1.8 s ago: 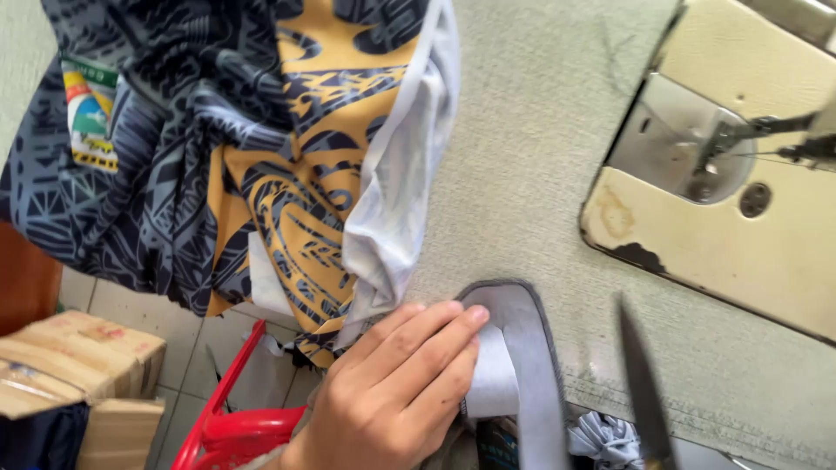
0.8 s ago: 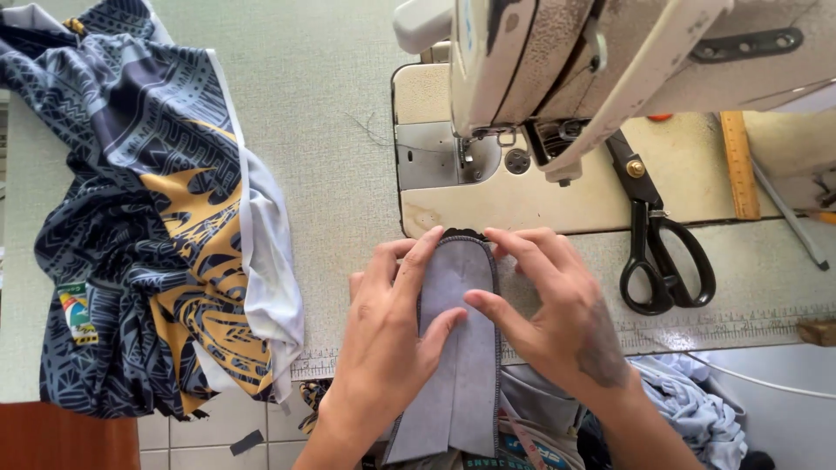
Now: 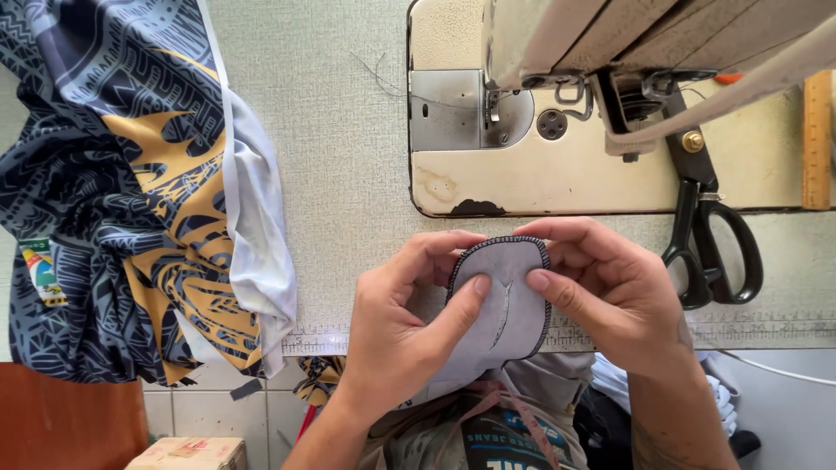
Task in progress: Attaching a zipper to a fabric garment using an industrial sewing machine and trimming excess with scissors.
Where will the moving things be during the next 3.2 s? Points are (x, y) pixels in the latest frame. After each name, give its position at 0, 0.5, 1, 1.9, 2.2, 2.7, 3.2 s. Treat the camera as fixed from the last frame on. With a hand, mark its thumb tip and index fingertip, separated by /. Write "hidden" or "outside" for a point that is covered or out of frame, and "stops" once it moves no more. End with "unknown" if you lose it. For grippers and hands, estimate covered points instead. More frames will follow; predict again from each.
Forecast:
grey and black collar piece: (494, 311) (501, 299) (558, 412) (479, 323) (473, 283) (467, 246) (475, 234)
left hand: (483, 283)/(481, 247) (487, 277)/(480, 242) (536, 348)/(522, 379) (480, 265)/(474, 197) (460, 207)/(480, 187) (489, 153)/(490, 134) (410, 138)/(425, 110)
right hand: (536, 278)/(520, 237) (531, 279)/(521, 235) (555, 333)/(503, 318) (519, 339)/(487, 325) (501, 297)/(480, 265) (509, 240)/(495, 193) (517, 223)/(507, 185)

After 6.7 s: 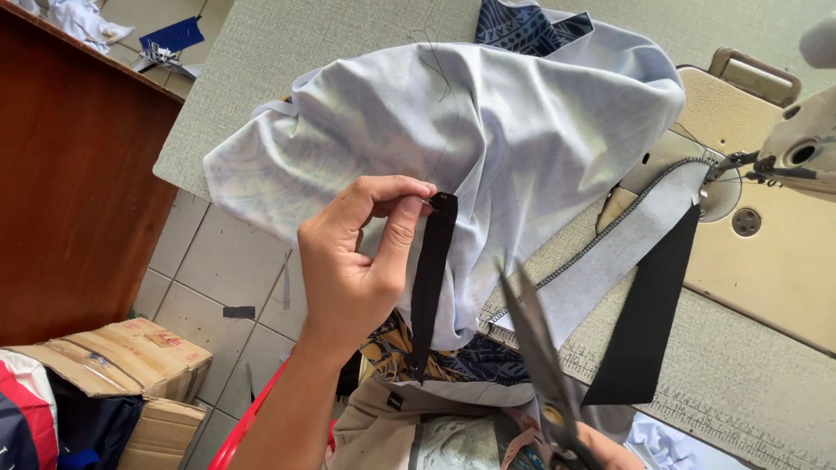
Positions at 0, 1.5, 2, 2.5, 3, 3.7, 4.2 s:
black tailor's scissors: (554, 392) (527, 379) (537, 377) (547, 374) (517, 363) (510, 364) (463, 371)
patterned jersey with black zipper: (457, 170) (439, 177) (439, 178) (444, 174) (433, 171) (440, 172) (446, 164)
left hand: (412, 200)/(425, 197) (410, 229)/(407, 229) (407, 220)/(408, 229) (413, 219)/(408, 225) (389, 234)/(397, 239) (423, 245)/(426, 226) (409, 272)/(414, 281)
right hand: (548, 437)/(552, 448) (572, 453)/(529, 413) unknown

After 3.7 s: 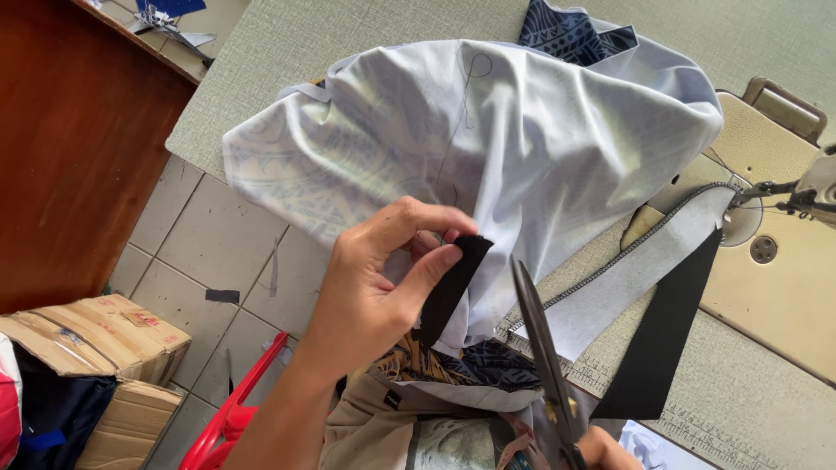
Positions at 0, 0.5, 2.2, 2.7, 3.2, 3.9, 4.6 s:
black tailor's scissors: (530, 377) (661, 440) hidden outside stops
grey and black collar piece: (656, 287) (656, 287) (656, 287) (656, 287) (656, 287) (656, 287) (708, 288)
patterned jersey with black zipper: (473, 176) (490, 168) (480, 101) (503, 186) (522, 86) (600, 232) (654, 248)
left hand: (458, 252)/(465, 233) (448, 280)/(450, 290) (460, 98)/(465, 35) (489, 162)/(552, 161) (394, 117)/(383, 114) (749, 281)/(758, 263) (831, 331)/(827, 326)

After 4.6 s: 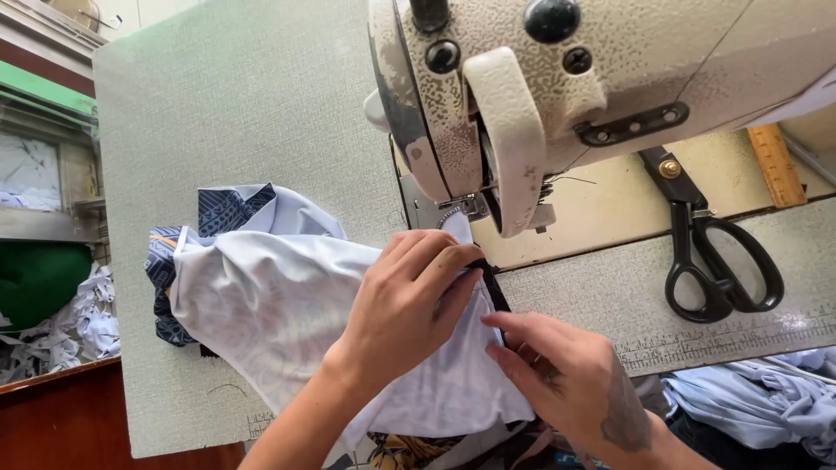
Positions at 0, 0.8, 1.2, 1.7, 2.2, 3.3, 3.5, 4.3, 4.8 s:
grey and black collar piece: (473, 255) (474, 260) (470, 275) (473, 252) (475, 252) (477, 282) (486, 280) (534, 265) (522, 263)
patterned jersey with black zipper: (333, 313) (335, 321) (328, 317) (335, 311) (348, 315) (304, 344) (315, 338) (383, 340) (389, 329)
left hand: (479, 267)/(478, 263) (479, 270)/(474, 241) (465, 294)/(425, 299) (413, 260)/(427, 247) (452, 295)/(433, 304) (444, 419)/(469, 403) (438, 345)/(451, 333) (514, 249)/(500, 249) (498, 258)/(491, 214)
right hand: (495, 353)/(487, 321) (525, 348)/(501, 317) (519, 358)/(502, 319) (505, 341)/(492, 299) (509, 332)/(501, 280) (471, 314)/(466, 272) (489, 322)/(482, 280) (552, 338)/(529, 326) (550, 334)/(517, 311)

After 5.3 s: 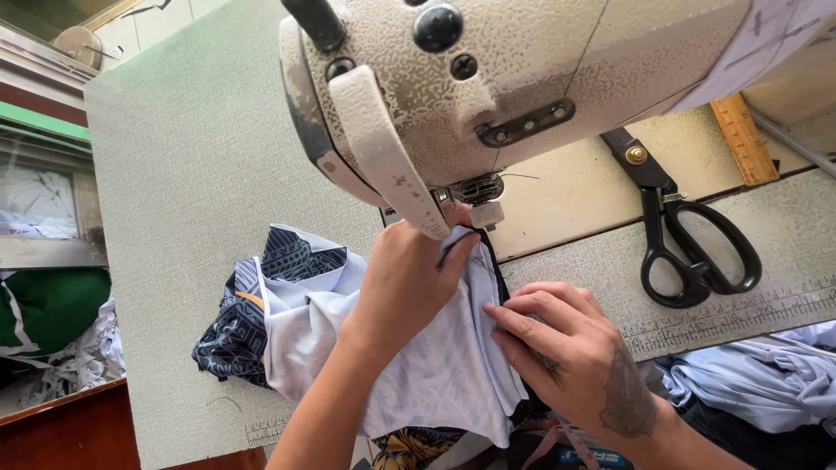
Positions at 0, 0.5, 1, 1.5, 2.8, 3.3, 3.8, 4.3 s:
grey and black collar piece: (499, 268) (499, 268) (518, 315) (538, 367) (530, 364) stops
patterned jersey with black zipper: (366, 333) (373, 330) (376, 326) (380, 328) stops
left hand: (471, 238)/(468, 218) (485, 246)/(470, 240) (477, 248)/(467, 230) (470, 236)/(462, 238) (471, 246)/(473, 239) (467, 247)/(466, 230) (469, 251)/(469, 249) (465, 252)/(469, 233)
right hand: (497, 333)/(487, 311) (502, 328)/(498, 297) (500, 322)/(498, 292) (496, 323)/(495, 285) (493, 322)/(492, 272) stops

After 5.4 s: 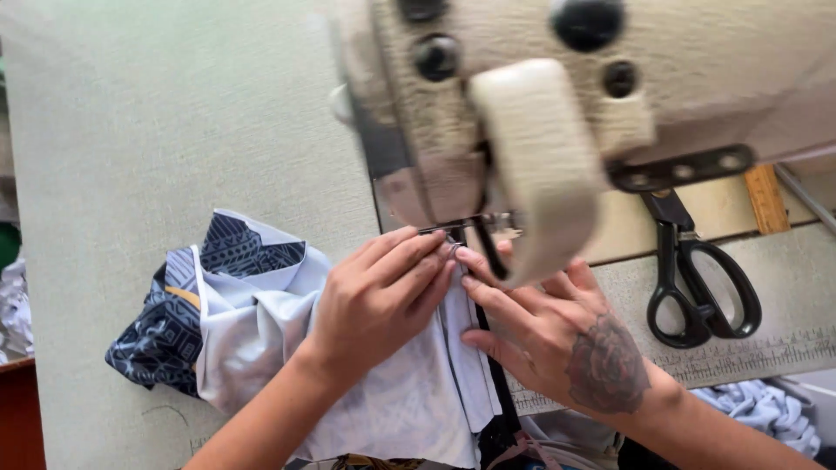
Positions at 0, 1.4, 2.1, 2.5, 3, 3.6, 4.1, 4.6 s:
grey and black collar piece: (496, 379) (485, 343) (482, 340) (483, 338) (481, 342) (483, 338) (463, 323) (479, 339)
patterned jersey with black zipper: (320, 339) (294, 307) (294, 307) (287, 304) (301, 309) (296, 308) (289, 313) (299, 306)
left hand: (454, 261)/(449, 260) (424, 213)/(420, 222) (423, 208)/(419, 222) (437, 236)/(435, 226) (452, 359)/(443, 367) (471, 362)/(470, 364) (424, 377)/(432, 370) (463, 365)/(469, 363)
right hand: (465, 333)/(465, 274) (457, 296)/(460, 237) (453, 290)/(464, 239) (473, 289)/(463, 253) (481, 353)/(481, 324) (484, 347)/(492, 315) (464, 373)/(457, 345) (483, 359)/(490, 337)

